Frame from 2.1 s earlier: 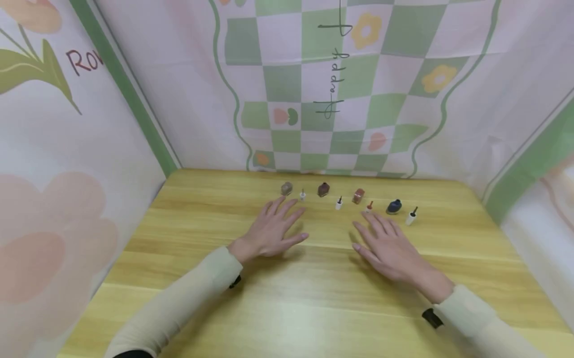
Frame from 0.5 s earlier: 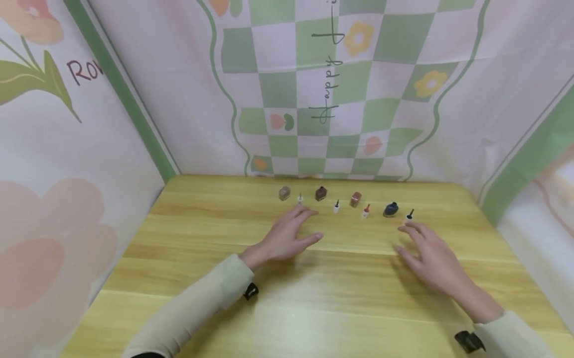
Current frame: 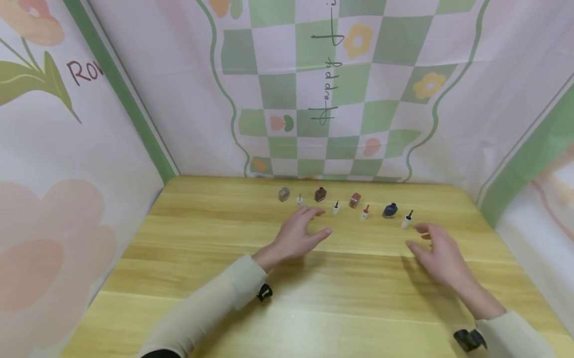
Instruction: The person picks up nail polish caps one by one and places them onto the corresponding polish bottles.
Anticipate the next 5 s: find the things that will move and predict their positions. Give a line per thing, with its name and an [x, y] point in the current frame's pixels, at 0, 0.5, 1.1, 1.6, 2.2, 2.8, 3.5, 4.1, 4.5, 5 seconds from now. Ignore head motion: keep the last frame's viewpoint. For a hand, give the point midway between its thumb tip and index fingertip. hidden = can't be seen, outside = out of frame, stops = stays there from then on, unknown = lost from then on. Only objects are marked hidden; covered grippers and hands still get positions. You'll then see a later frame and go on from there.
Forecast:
white polish cap with dark blue brush: [406, 221] [406, 221] [406, 221] [406, 221] [408, 218] [407, 218] [408, 219] [410, 219] [416, 221] [422, 220]
left hand: [340, 221] [353, 221] [373, 222] [383, 222] [395, 225] [406, 223] [405, 218] [405, 216] [403, 213] [403, 210]
right hand: [423, 234] [425, 229] [424, 224] [419, 221] [419, 220] [418, 219] [418, 220] [419, 221] [426, 222] [431, 221]

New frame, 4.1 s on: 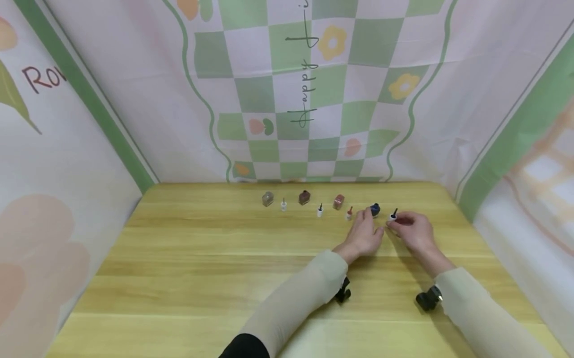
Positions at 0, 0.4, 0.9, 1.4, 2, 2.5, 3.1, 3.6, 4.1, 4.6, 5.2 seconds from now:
dark blue nail polish bottle: [374, 210] [374, 210] [374, 210] [374, 211] [375, 212] [378, 215] [377, 221] [373, 225] [350, 226] [324, 226] [303, 225]
white polish cap with dark blue brush: [392, 218] [398, 219] [403, 218] [406, 218] [407, 219] [408, 219] [407, 219] [404, 221] [386, 225] [367, 225] [351, 223]
left hand: [388, 215] [385, 212] [385, 210] [386, 212] [388, 213] [392, 218] [390, 223] [388, 229] [366, 228] [340, 228] [319, 226]
right hand: [402, 219] [408, 220] [412, 219] [415, 220] [416, 220] [417, 219] [417, 220] [413, 222] [396, 227] [380, 230] [363, 225]

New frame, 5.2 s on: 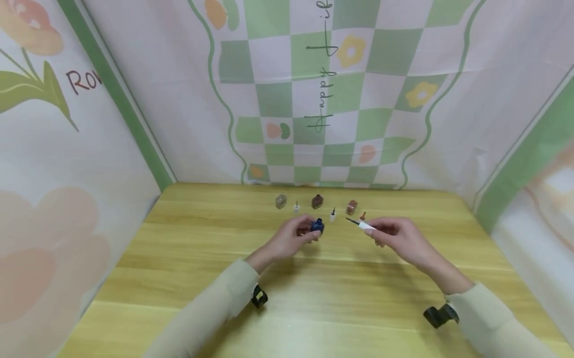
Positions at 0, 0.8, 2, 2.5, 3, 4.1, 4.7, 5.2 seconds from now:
dark blue nail polish bottle: [317, 227] [308, 228] [303, 230] [303, 232] [304, 233] [305, 235] stops
white polish cap with dark blue brush: [364, 227] [354, 225] [337, 222] [335, 222] [334, 225] [331, 227] [329, 228] [326, 230]
left hand: [332, 229] [323, 231] [316, 232] [317, 234] [317, 235] [320, 237] stops
right hand: [377, 230] [365, 228] [351, 223] [348, 223] [347, 225] [343, 227] [341, 228] [338, 231]

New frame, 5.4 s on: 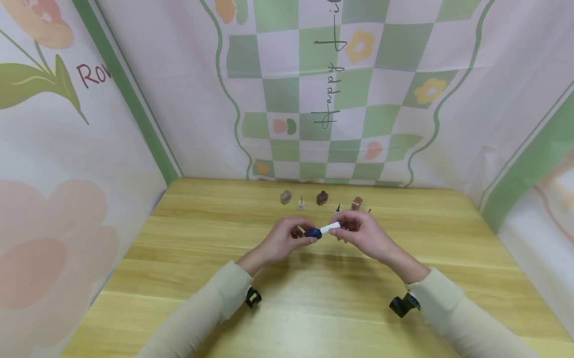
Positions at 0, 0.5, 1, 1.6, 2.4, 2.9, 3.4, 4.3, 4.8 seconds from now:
right hand: [342, 229] [343, 231] [347, 230] [348, 228] [353, 229] [349, 227] [353, 230] [353, 232] [348, 231]

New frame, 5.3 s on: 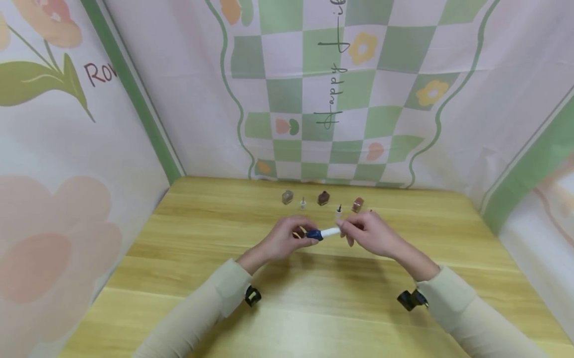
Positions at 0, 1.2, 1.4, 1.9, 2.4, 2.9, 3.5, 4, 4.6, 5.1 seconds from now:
dark blue nail polish bottle: [313, 235] [315, 237] [315, 237] [317, 238] [329, 244] [346, 245] [356, 243] [373, 240] [392, 232] [399, 231]
white polish cap with dark blue brush: [331, 232] [332, 234] [332, 234] [333, 234] [342, 237] [355, 235] [364, 234] [380, 231] [399, 223] [405, 221]
left hand: [330, 238] [331, 240] [332, 241] [333, 242] [344, 249] [360, 250] [370, 247] [386, 243] [406, 234] [410, 232]
right hand: [351, 230] [347, 235] [348, 236] [349, 236] [357, 238] [369, 236] [379, 234] [393, 230] [412, 223] [417, 222]

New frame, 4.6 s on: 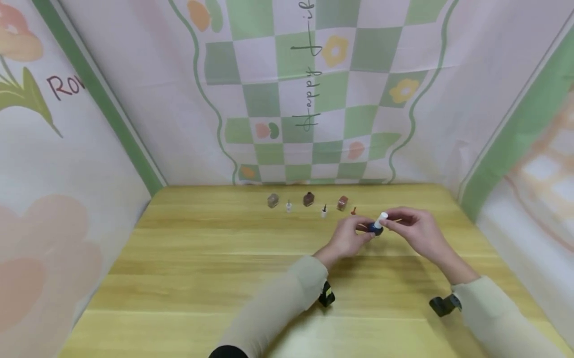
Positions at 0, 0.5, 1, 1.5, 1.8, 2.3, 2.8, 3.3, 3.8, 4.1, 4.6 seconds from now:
dark blue nail polish bottle: [375, 229] [382, 227] [383, 229] stops
left hand: [389, 229] [393, 227] [394, 229] [394, 229] [387, 231] [363, 229] [353, 222] [356, 220] [356, 218] stops
right hand: [393, 218] [399, 216] [400, 217] [401, 218] [403, 216] [408, 210] [381, 217] [368, 222] [366, 220] stops

